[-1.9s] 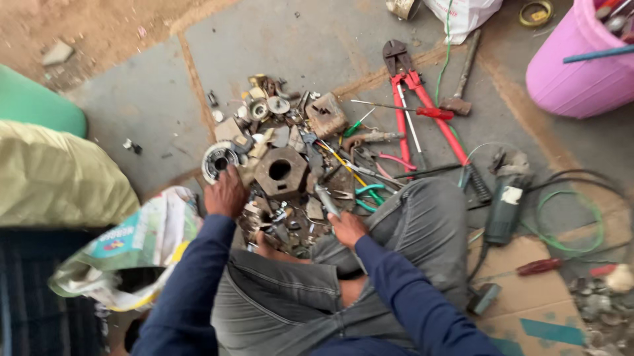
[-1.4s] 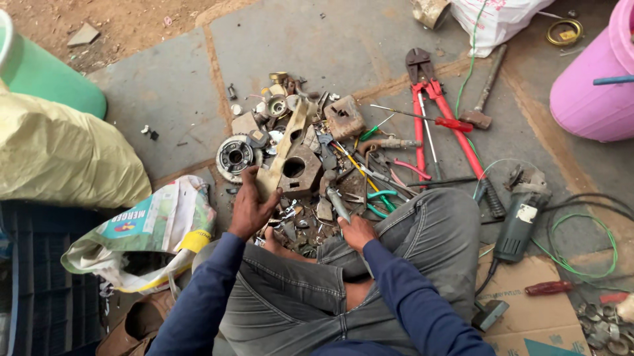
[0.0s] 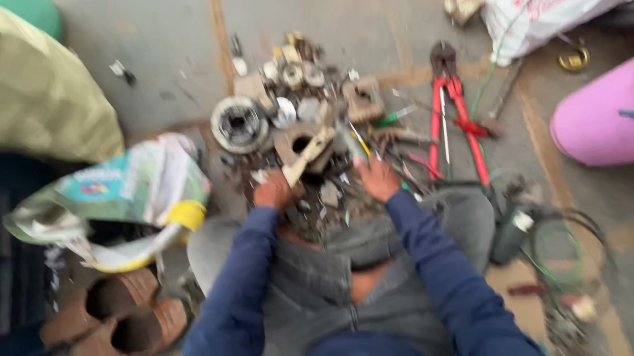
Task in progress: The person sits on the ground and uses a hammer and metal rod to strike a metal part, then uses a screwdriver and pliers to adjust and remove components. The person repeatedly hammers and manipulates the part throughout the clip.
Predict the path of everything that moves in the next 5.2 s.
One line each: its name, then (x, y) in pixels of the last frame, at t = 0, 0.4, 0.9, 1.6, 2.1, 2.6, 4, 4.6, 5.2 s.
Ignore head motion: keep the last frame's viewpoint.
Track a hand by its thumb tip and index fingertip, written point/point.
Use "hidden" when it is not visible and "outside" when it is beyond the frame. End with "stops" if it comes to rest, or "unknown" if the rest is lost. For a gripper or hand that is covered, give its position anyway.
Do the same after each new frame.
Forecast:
long cream-painted hollow metal bar: (308, 156) (309, 155) (307, 157) (307, 159) (321, 152) (305, 143) (319, 171) (326, 132) (349, 99)
hammer with silver metal handle: (354, 148) (353, 154) (362, 206) (364, 209) (363, 209) (357, 213) (352, 221) stops
left hand: (299, 183)/(278, 178) (302, 184)/(280, 178) (299, 183)/(278, 171) (300, 179)/(273, 175) (314, 182)/(304, 157) (287, 163)/(316, 170) (313, 177)/(324, 185) (278, 153)/(290, 163) (269, 148)/(278, 154)
right hand: (355, 159)/(366, 166) (353, 166)/(366, 177) (353, 202)/(356, 214) (352, 204)/(354, 214) (351, 207)/(354, 216) (342, 222)/(362, 217) (325, 195)/(321, 193) (347, 163)/(339, 167) (361, 151)/(371, 145)

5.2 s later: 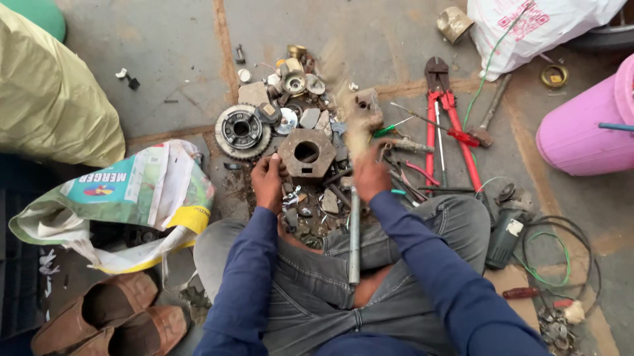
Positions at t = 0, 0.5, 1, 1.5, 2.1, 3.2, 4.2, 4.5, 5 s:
long cream-painted hollow metal bar: (352, 109) (334, 126) (327, 147) (308, 170) (323, 178) (304, 167) (287, 182) (287, 182) (285, 187)
teal-handled pliers: (395, 193) (395, 193) (395, 193) (395, 193) (395, 193) (395, 193) (389, 197) (397, 156) (352, 226)
left hand: (274, 155)/(281, 161) (275, 154)/(280, 159) (279, 157)/(283, 160) (281, 156)/(292, 143) (313, 184)/(313, 165) (299, 172)/(305, 158) (316, 186)/(298, 179) (315, 183)/(299, 180) (313, 199)/(308, 182)
right hand: (362, 158)/(372, 153) (353, 160)/(363, 152) (346, 171)/(353, 170) (337, 205)/(335, 200) (340, 196)/(344, 177) (393, 183)/(397, 173) (394, 182)/(395, 178) (426, 158)/(424, 146) (371, 242)/(348, 225)

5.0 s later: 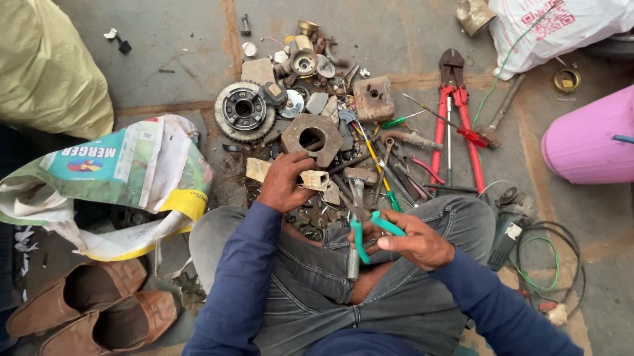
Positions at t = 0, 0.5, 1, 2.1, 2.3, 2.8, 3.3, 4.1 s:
long cream-painted hollow metal bar: (290, 176) (290, 173) (286, 171) (286, 163) (285, 158) (299, 154) (281, 156) (271, 159)
teal-handled pliers: (367, 225) (373, 214) (377, 215) (377, 234) (378, 239) (382, 243) (378, 230) (366, 214)
left hand: (319, 191)/(315, 172) (319, 193)/(320, 177) (311, 197)/(321, 177) (311, 199)/(318, 182) (315, 185)/(321, 174) (325, 175)/(334, 170) (307, 150)/(291, 150) (302, 181)/(306, 164)
right hand: (382, 242)/(356, 221) (386, 236)/(380, 232) (400, 231)/(386, 224) (364, 246)/(375, 252) (362, 247)/(373, 259) (375, 257)/(371, 270) (364, 242)/(350, 230) (364, 227)/(361, 214)

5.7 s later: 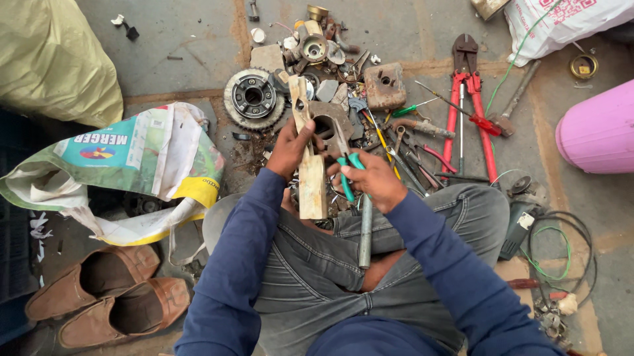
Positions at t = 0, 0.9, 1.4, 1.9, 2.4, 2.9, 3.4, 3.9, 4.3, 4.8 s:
long cream-painted hollow metal bar: (308, 150) (327, 154) (349, 132) (344, 124) (364, 114) (380, 109) (354, 104) (383, 78) (335, 142) (326, 164)
teal-handled pliers: (347, 161) (359, 140) stops
left hand: (312, 121)/(316, 120) (321, 130)/(334, 144) (276, 107)/(295, 117) (257, 101)/(276, 116) (267, 104)/(277, 120) (276, 112)/(279, 120) (274, 109)/(276, 117) (279, 113)/(280, 120) (283, 112)/(290, 111) (298, 163)/(291, 145)
right hand: (344, 167)/(335, 157) (326, 189)/(324, 191) (355, 159)/(353, 160) (353, 150)/(355, 152) (358, 159)/(370, 155) (366, 144)/(392, 129) (352, 145)/(357, 137) (358, 145)/(365, 138) (351, 189)/(358, 172) (362, 196)/(367, 169)

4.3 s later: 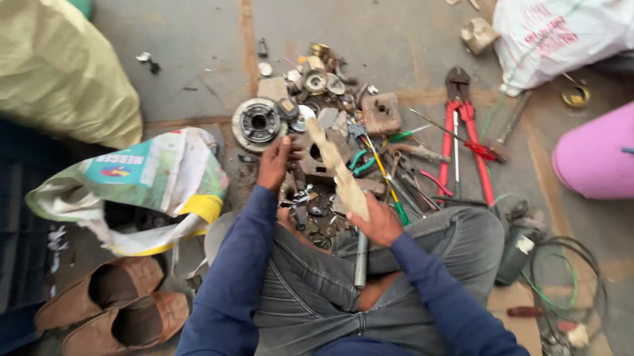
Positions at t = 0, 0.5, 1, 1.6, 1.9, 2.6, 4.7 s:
long cream-painted hollow metal bar: (337, 168) (327, 188) (326, 193) (336, 207) (338, 206) (333, 210) (288, 180)
left hand: (288, 139)/(295, 138) (300, 187)/(294, 170) (292, 182)/(289, 173) (303, 197)/(309, 189) (308, 199)/(310, 187) (303, 202)/(309, 193) (257, 221)/(230, 212)
right hand: (351, 213)/(359, 197) (362, 220)/(367, 193) (365, 233)/(371, 206) (377, 243)/(382, 214) (380, 241)/(387, 212) (374, 247)/(378, 219) (328, 199)/(307, 198)

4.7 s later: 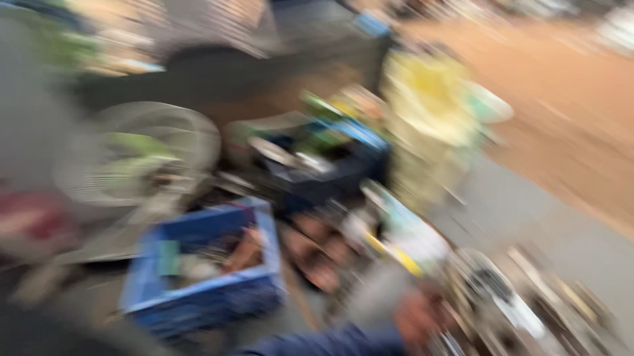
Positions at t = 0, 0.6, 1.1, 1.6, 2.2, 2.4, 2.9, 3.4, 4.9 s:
long cream-painted hollow metal bar: (485, 316) outside outside outside outside outside outside outside outside
left hand: (442, 303)/(435, 283) (473, 345)/(477, 329) outside (464, 341)/(475, 347) (453, 346)/(458, 347) (453, 349)/(457, 350) (447, 346)/(448, 345) (456, 345)/(464, 347) (465, 349)/(475, 352)
right hand: outside/(476, 352) outside outside outside outside outside outside outside outside

